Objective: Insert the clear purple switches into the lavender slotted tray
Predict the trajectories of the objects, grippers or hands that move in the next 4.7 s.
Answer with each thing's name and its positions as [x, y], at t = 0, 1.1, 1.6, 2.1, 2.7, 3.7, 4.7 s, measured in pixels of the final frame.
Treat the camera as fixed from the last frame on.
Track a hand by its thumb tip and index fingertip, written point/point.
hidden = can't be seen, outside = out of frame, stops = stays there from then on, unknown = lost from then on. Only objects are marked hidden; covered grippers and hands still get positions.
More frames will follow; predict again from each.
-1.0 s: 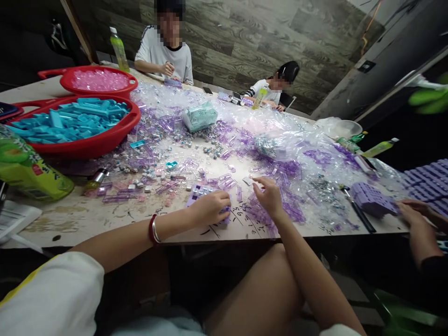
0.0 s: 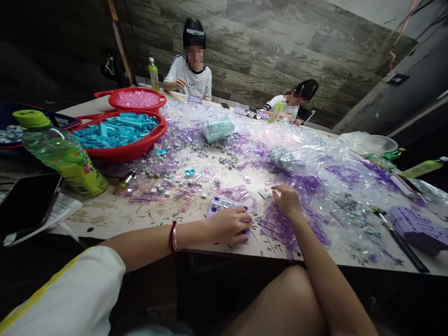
left hand: [249, 236]/[250, 230] [247, 266]/[238, 266] [242, 274]/[229, 275] [242, 272]/[230, 273] [244, 275]/[236, 273] [243, 272]/[235, 272] [242, 271]/[232, 271]
right hand: [275, 192]/[271, 189] [231, 187]/[228, 185] [220, 219]/[216, 220] [222, 214]/[219, 216] [219, 197]/[217, 199] [219, 198]/[216, 200] [211, 223]/[210, 227]

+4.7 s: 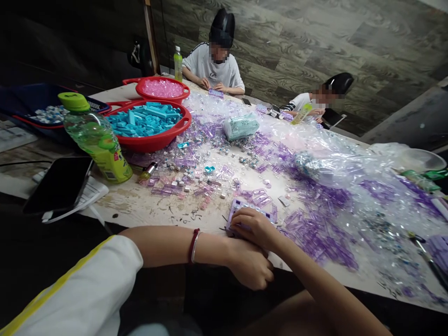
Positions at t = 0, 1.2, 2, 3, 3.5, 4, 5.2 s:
small clear purple switch: hidden [275, 199] [241, 224] [232, 225] [233, 224] stops
left hand: [258, 280]/[248, 280] [265, 288]/[255, 281] [239, 235]/[238, 216] [233, 229]/[234, 225] [231, 227]/[234, 224] stops
right hand: [233, 227]/[230, 230] [275, 199]/[274, 199] [245, 229]/[242, 226] [236, 230]/[234, 226] [235, 228]/[233, 231] [236, 226]/[234, 228] [236, 225]/[236, 236]

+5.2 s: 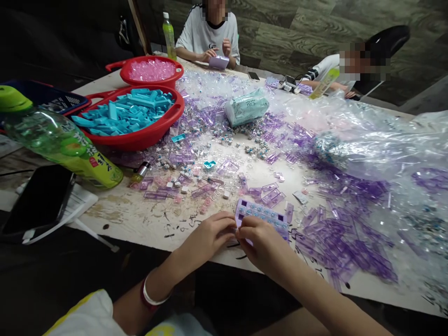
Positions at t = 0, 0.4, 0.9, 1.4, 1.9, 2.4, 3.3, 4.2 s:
lavender slotted tray: [262, 220] [262, 220] [262, 220] [262, 220] [262, 220] [262, 220] [253, 223] [259, 225]
left hand: [236, 233]/[241, 234] [236, 235]/[241, 235] [236, 237]/[238, 235] [237, 240]/[238, 235] [236, 245]/[238, 236] [197, 152]/[197, 149] [243, 197]/[246, 192] [245, 216]/[249, 213]
right hand: [240, 234]/[241, 248] [240, 236]/[238, 247] [257, 158]/[256, 155] [255, 154]/[251, 155] [255, 150]/[251, 146] [264, 232]/[257, 229] [260, 246]/[254, 246] [261, 246]/[254, 246]

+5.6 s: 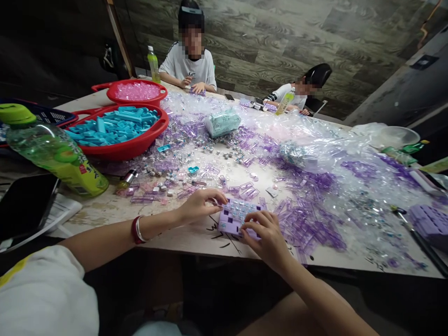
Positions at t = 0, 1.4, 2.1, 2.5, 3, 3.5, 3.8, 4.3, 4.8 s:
lavender slotted tray: [239, 218] [238, 218] [241, 222] [238, 218] [237, 218] [237, 217] [237, 217] [236, 222] [238, 240]
left hand: [224, 208]/[227, 205] [225, 213]/[229, 210] [227, 227]/[232, 224] [233, 233]/[234, 231] [229, 234]/[230, 235] [231, 231]/[228, 239] [231, 231]/[225, 240] [230, 240]/[225, 245] [236, 243]/[241, 234]
right hand: [244, 227]/[243, 230] [241, 227]/[241, 231] [248, 238]/[245, 217] [246, 233]/[243, 233] [245, 234]/[244, 235] [242, 234]/[245, 245] [242, 232]/[246, 247] [241, 254]/[237, 239] [269, 221]/[268, 206]

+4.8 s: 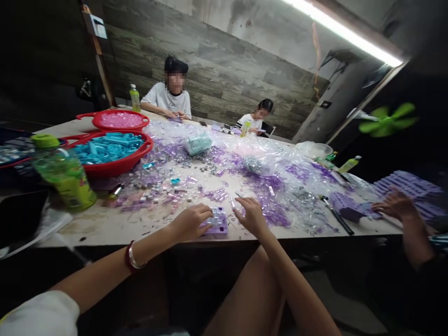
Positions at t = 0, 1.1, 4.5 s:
lavender slotted tray: [214, 222] [209, 213] [209, 213]
left hand: [212, 223]/[215, 218] [219, 237]/[234, 227] [224, 244]/[240, 227]
right hand: [235, 208]/[234, 198] [255, 182]/[252, 178] [266, 219]/[267, 217]

